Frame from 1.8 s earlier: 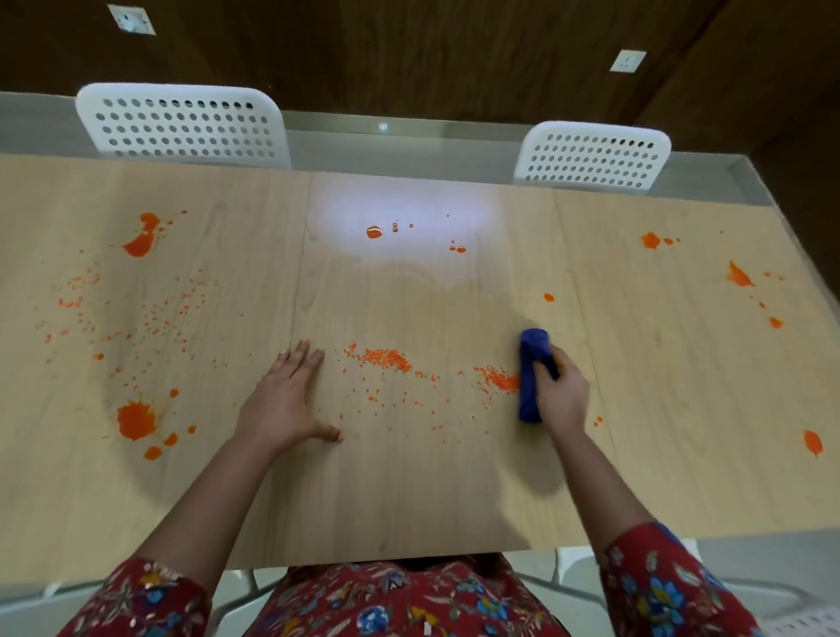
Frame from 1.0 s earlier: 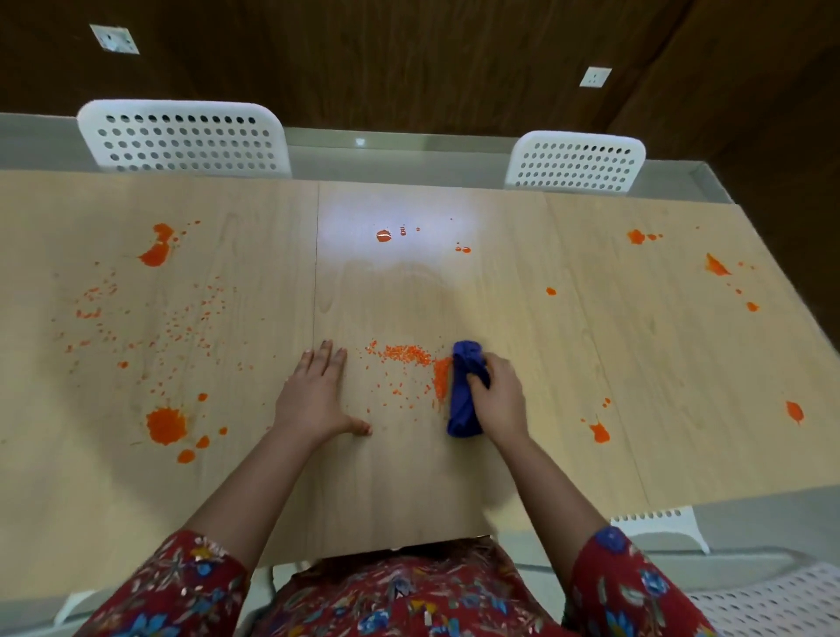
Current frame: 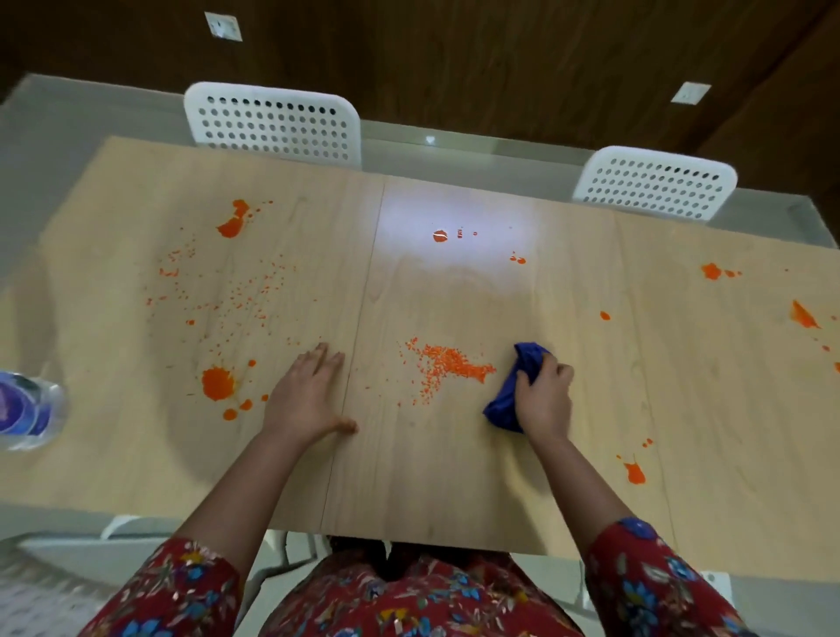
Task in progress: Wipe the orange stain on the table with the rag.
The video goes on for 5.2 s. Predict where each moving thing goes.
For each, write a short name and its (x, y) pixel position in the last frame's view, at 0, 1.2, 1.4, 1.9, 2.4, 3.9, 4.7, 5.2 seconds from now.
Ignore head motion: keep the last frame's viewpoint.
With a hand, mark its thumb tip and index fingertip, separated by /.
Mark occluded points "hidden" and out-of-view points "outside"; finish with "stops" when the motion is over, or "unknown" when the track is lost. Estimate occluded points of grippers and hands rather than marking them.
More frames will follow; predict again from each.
blue rag: (514, 387) (485, 333) (454, 345) (479, 413) (418, 408) (246, 316) (203, 330) (231, 302)
left hand: (365, 423)/(336, 342) (364, 424)/(335, 344) (365, 423)/(336, 343) (362, 424)/(335, 345) (320, 434)/(282, 378) (186, 381)/(169, 362) (169, 382)/(153, 365) (190, 384)/(177, 360)
right hand: (526, 370)/(541, 361) (492, 318)/(488, 301) (457, 337)/(460, 318) (478, 397)/(496, 377) (442, 406)/(417, 402) (267, 312)/(248, 305) (229, 330)/(197, 319) (246, 302)/(229, 293)

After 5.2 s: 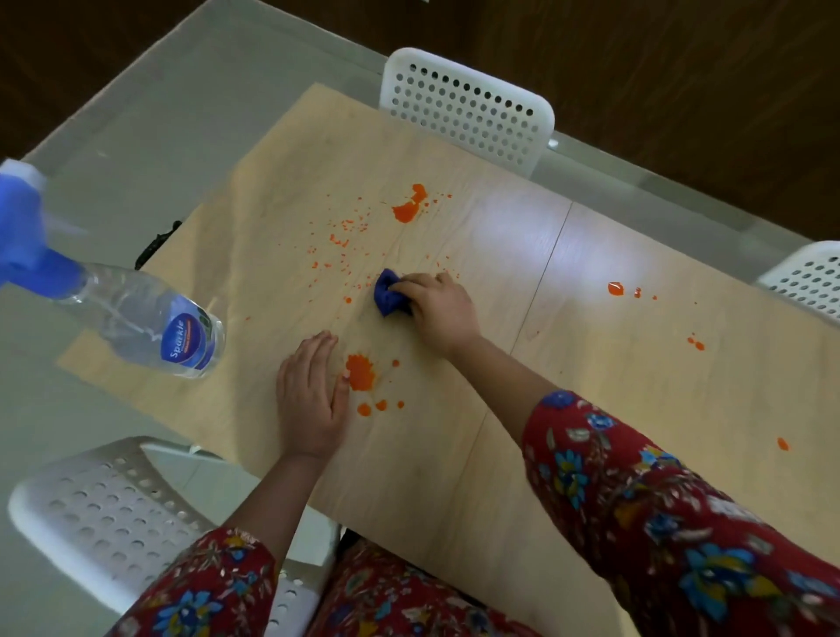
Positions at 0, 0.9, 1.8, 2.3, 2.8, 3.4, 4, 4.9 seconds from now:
blue rag: (392, 293) (566, 386) (578, 364) (492, 323) (470, 269) (454, 243) (526, 332) (480, 394)
left hand: (343, 370)/(332, 338) (445, 383)/(440, 337) (431, 354)/(425, 303) (435, 356)/(429, 306) (403, 317)/(391, 265) (394, 298)/(381, 239) (294, 316)/(285, 283) (290, 313)/(282, 291)
right hand: (408, 298)/(392, 282) (579, 376)/(587, 347) (591, 359)/(601, 343) (502, 309)/(508, 290) (481, 270)/(478, 250) (467, 252)/(458, 230) (532, 325)/(535, 308) (478, 384)/(495, 367)

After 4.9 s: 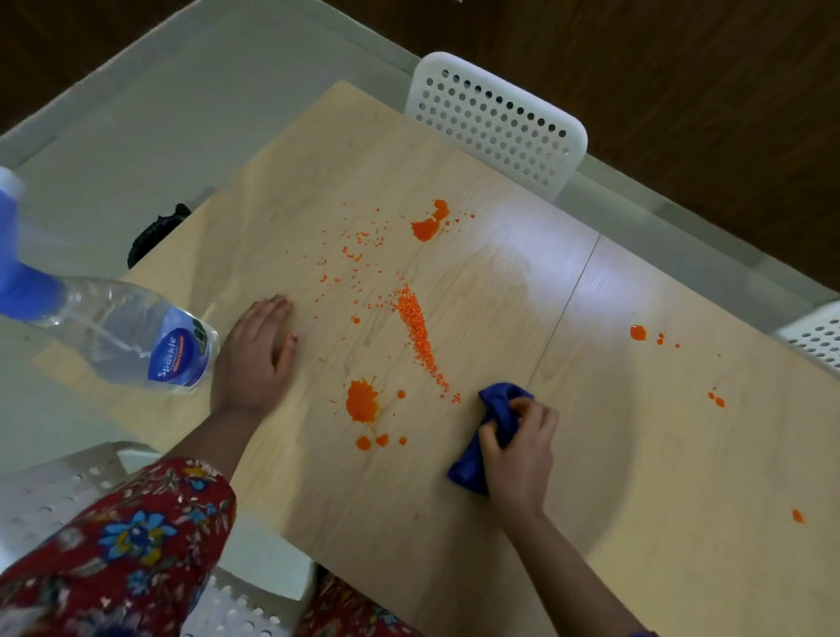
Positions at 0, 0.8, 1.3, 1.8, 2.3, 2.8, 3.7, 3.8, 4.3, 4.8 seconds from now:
blue rag: (487, 436) (401, 361) (337, 333) (310, 276) (394, 261) (363, 235) (414, 315) (383, 301) (347, 234) (291, 285)
left hand: (293, 331)/(286, 304) (283, 329)/(284, 302) (263, 363)/(267, 330) (266, 332)/(257, 293) (279, 289)/(261, 261) (277, 289)/(259, 260) (272, 289)/(261, 261) (272, 287)/(261, 260) (268, 283)/(258, 257) (246, 280)/(238, 251)
right hand: (487, 426)/(506, 409) (426, 362)/(406, 359) (362, 331)/(344, 330) (334, 285)/(314, 270) (402, 272)/(398, 249) (376, 234)/(368, 209) (416, 306)/(429, 271) (387, 290)/(402, 257) (362, 244)/(349, 192) (312, 278)/(290, 268)

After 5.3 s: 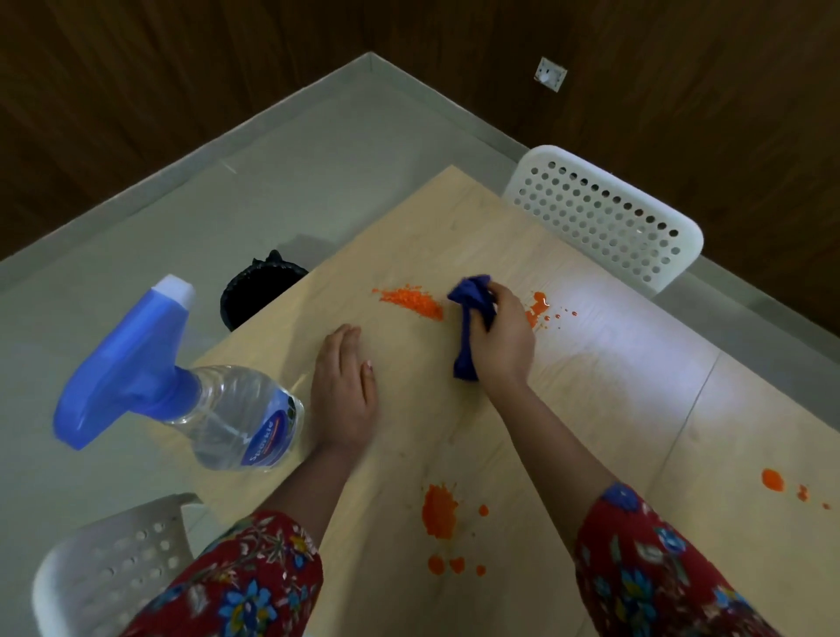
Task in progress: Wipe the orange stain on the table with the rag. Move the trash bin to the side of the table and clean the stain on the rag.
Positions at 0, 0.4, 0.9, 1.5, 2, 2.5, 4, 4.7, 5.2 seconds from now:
blue rag: (471, 322) (426, 288) (500, 392) outside outside outside (233, 230) (330, 321) (378, 399)
trash bin with black liner: (260, 290) (260, 290) (260, 290) (260, 290) (260, 290) (260, 290) (262, 234) (304, 260) (297, 272)
left hand: (365, 359)/(355, 330) (368, 360)/(360, 334) (397, 391)/(403, 357) outside outside outside (220, 212)/(219, 209) (273, 215)/(274, 214) (272, 226)/(275, 223)
right hand: (478, 309)/(487, 279) (436, 277)/(435, 255) (498, 379)/(478, 358) outside outside outside (241, 227)/(240, 227) (310, 324)/(342, 336) (351, 393)/(384, 428)

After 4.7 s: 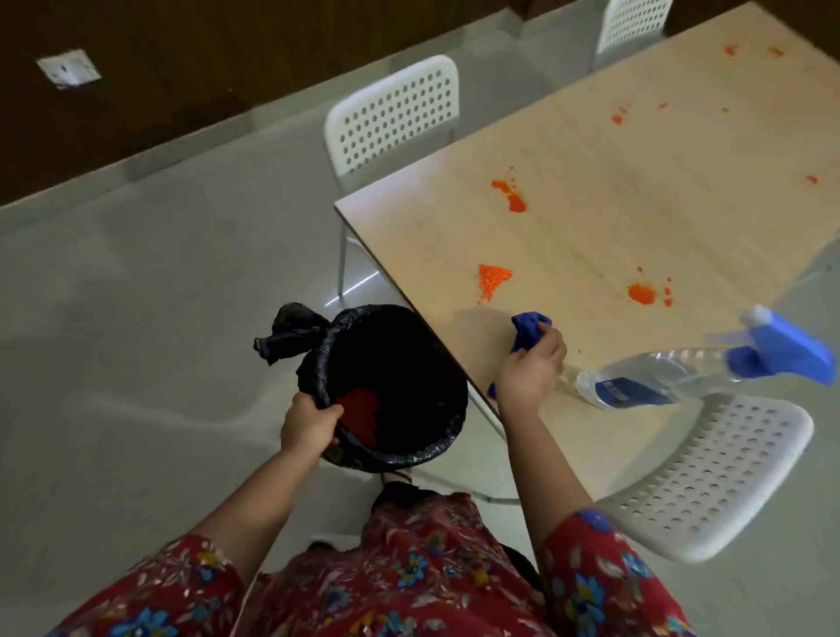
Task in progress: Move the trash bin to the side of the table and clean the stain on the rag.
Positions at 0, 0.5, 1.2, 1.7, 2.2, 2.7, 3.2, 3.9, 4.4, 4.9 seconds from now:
blue rag: (525, 339) (589, 312) (526, 292) (458, 266) (479, 286) (414, 307) (456, 301) (453, 328) (492, 257) (360, 431)
trash bin with black liner: (385, 387) (391, 398) (391, 381) (387, 371) (394, 370) (396, 367) (396, 367) (397, 377) (395, 378) (323, 444)
left hand: (335, 409)/(324, 412) (342, 415)/(330, 414) (340, 400)/(331, 407) (338, 390)/(325, 396) (348, 387)/(338, 392) (349, 383)/(336, 387) (353, 388)/(341, 394) (356, 396)/(348, 400) (346, 399)/(335, 401) (273, 496)/(265, 503)
right hand: (529, 355)/(543, 329) (583, 332)/(613, 310) (524, 315)/(541, 289) (481, 291)/(454, 267) (483, 308)/(487, 279) (440, 317)/(412, 303) (470, 324)/(462, 297) (460, 349)/(460, 332) (497, 277)/(504, 263) (359, 431)/(349, 431)

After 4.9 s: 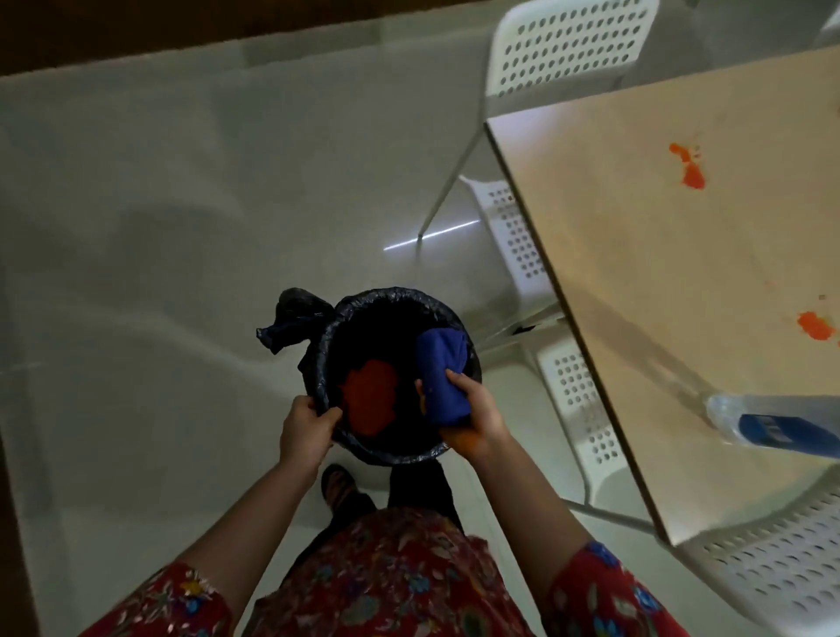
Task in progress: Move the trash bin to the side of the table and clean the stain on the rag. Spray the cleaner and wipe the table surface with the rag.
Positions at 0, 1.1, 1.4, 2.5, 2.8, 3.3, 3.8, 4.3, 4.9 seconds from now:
blue rag: (444, 374) (380, 387) (388, 382) outside outside outside outside outside outside
clear spray bottle with blue trigger: (787, 423) (787, 423) (787, 423) (787, 423) (787, 423) (824, 385) outside outside outside
trash bin with black liner: (394, 376) (347, 384) (347, 384) (347, 384) (347, 384) (347, 384) (347, 384) hidden hidden
left hand: (335, 410)/(326, 414) (352, 382)/(339, 365) (370, 387)/(365, 372) (579, 622)/(595, 573) outside outside outside outside outside
right hand: (442, 374)/(433, 371) (378, 389)/(380, 384) (387, 386)/(387, 380) outside outside outside outside outside outside

